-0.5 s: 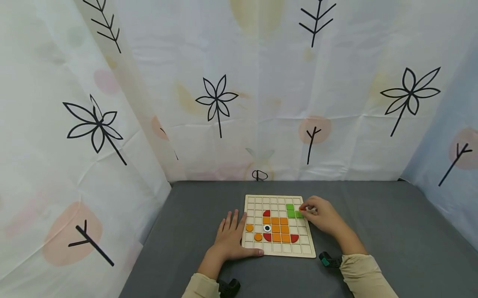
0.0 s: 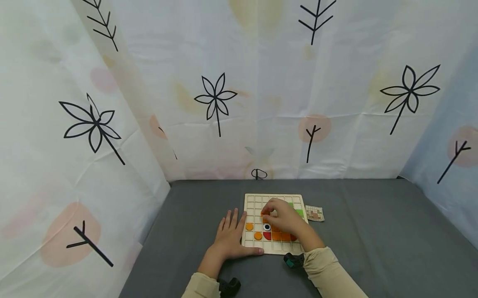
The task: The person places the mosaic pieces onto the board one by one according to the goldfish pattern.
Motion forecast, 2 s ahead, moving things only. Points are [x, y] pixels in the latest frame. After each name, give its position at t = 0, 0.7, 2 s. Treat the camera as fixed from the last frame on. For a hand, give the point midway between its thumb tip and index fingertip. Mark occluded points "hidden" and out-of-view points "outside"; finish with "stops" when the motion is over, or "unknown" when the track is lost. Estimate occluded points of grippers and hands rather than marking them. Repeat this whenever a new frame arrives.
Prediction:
small orange round mosaic piece: [263, 215] [252, 211] hidden
right hand: [262, 217] [249, 216] unknown

